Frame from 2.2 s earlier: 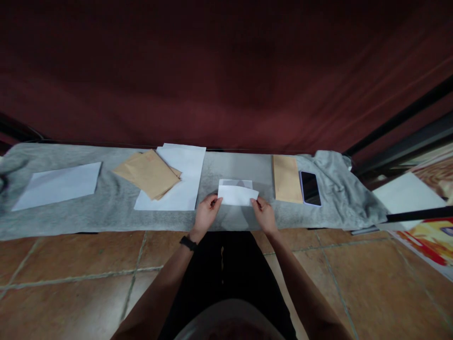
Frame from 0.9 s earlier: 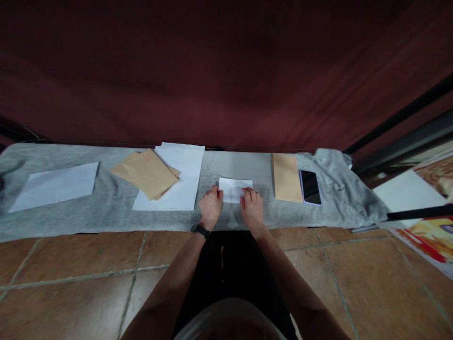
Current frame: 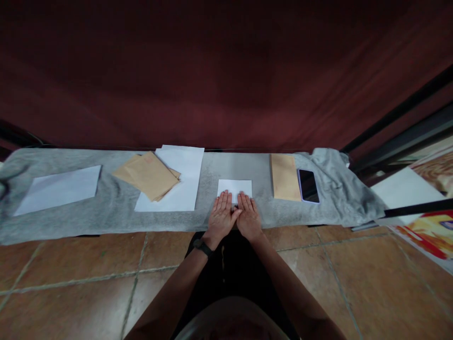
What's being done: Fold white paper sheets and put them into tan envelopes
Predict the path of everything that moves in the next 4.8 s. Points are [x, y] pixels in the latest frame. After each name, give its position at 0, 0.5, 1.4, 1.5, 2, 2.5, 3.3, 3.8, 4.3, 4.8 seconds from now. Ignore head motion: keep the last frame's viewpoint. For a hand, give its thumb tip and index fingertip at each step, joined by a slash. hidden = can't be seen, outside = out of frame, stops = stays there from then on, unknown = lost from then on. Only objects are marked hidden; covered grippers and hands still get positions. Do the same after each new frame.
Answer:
left hand: [238, 211]/[232, 194] [229, 208]/[219, 195] [235, 193]/[228, 181] [233, 192]/[226, 181] [228, 194]/[226, 181] [229, 194]/[226, 182] [227, 193]/[221, 181] [222, 193]/[215, 182] [247, 203]/[245, 191] [232, 199]/[227, 186]
right hand: [237, 210]/[238, 196] [245, 209]/[248, 196] [246, 208]/[248, 196] [246, 208]/[248, 196] [231, 197]/[232, 188] [232, 194]/[234, 184] [244, 193]/[248, 182] [248, 194]/[251, 183] stops

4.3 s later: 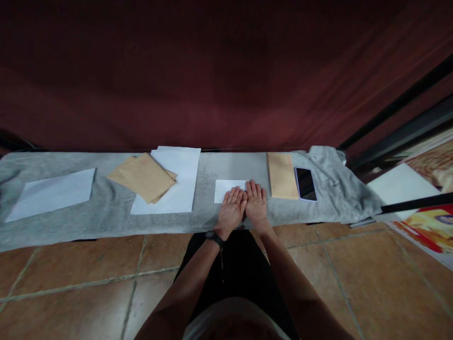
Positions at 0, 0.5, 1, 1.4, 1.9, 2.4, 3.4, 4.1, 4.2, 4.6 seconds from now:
left hand: [244, 203]/[242, 191] [230, 199]/[224, 186] [227, 199]/[221, 186] [227, 199]/[221, 187] [226, 199]/[219, 187] [219, 201]/[216, 189] [234, 201]/[229, 189] [241, 199]/[237, 186] [245, 199]/[243, 187] [239, 193]/[236, 181]
right hand: [246, 195]/[247, 184] [246, 194]/[248, 183] [240, 200]/[239, 189] [232, 209]/[233, 196] [238, 208]/[243, 195] unknown

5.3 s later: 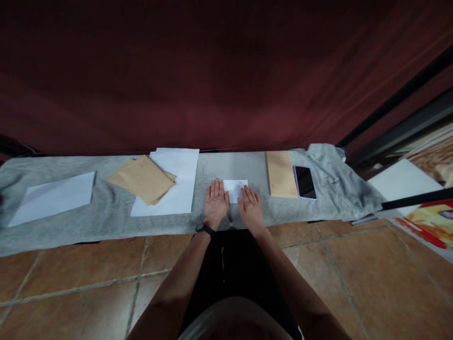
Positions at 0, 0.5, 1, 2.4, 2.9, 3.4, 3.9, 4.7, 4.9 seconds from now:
left hand: [226, 194]/[221, 182] [225, 195]/[223, 183] [226, 194]/[223, 183] [230, 194]/[222, 182] [232, 197]/[228, 184] [247, 205]/[247, 193] [247, 196]/[247, 185] [240, 192]/[236, 179] [236, 191]/[230, 179]
right hand: [239, 200]/[240, 190] [228, 194]/[228, 185] [232, 193]/[235, 181] [244, 204]/[240, 193] [245, 211]/[244, 200] stops

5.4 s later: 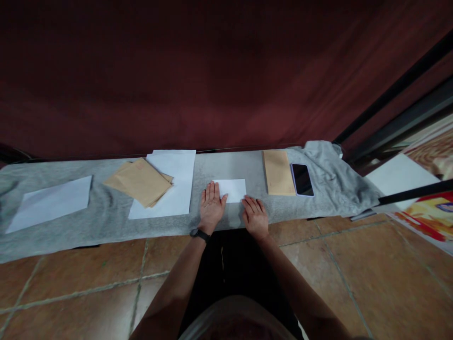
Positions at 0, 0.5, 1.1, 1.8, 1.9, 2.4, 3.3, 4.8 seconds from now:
left hand: [225, 196]/[216, 184] [225, 196]/[216, 184] [227, 197]/[216, 185] [230, 198]/[217, 184] [231, 199]/[217, 184] [228, 198]/[217, 184] [226, 197]/[217, 184] [244, 204]/[241, 191]
right hand: [245, 212]/[242, 201] [230, 205]/[227, 196] [231, 195]/[232, 184] [236, 191]/[236, 180] [236, 190]/[237, 179] [241, 188]/[241, 178] [232, 210]/[230, 199] [244, 207]/[244, 193]

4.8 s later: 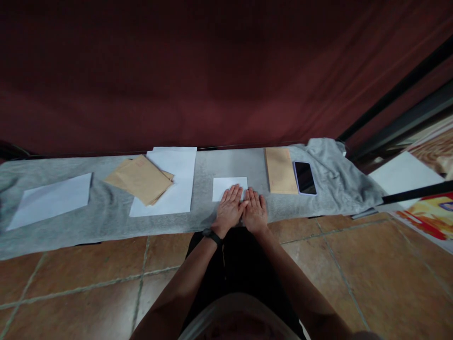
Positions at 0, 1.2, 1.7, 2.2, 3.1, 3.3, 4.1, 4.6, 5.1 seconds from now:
left hand: [245, 202]/[242, 189] [238, 197]/[236, 186] [244, 193]/[240, 181] [226, 192]/[218, 182] [219, 196]/[218, 191] [229, 196]/[228, 192] [227, 197]/[221, 185] [220, 198]/[215, 184] [238, 201]/[236, 189]

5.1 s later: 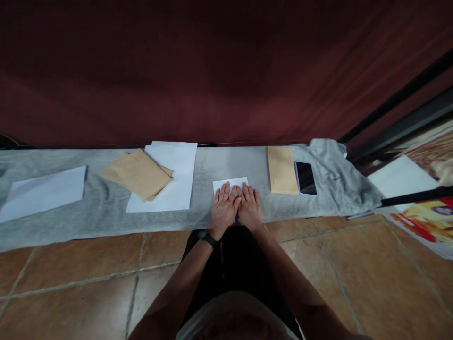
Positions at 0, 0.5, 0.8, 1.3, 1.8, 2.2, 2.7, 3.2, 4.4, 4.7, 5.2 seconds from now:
left hand: [239, 199]/[237, 187] [232, 195]/[224, 181] [231, 196]/[221, 182] [225, 196]/[222, 183] [226, 196]/[222, 183] [226, 196]/[222, 183] [226, 196]/[222, 183] [224, 197]/[217, 184] [237, 210]/[235, 193] [237, 211]/[230, 194] [237, 212]/[228, 194]
right hand: [240, 201]/[238, 188] [238, 200]/[238, 187] [238, 200]/[238, 187] [229, 197]/[226, 187] [230, 192]/[231, 180] [234, 192]/[238, 180] [239, 193]/[243, 181] [245, 195]/[247, 182] [238, 204]/[240, 190] [241, 205]/[244, 191] [244, 206]/[249, 192]

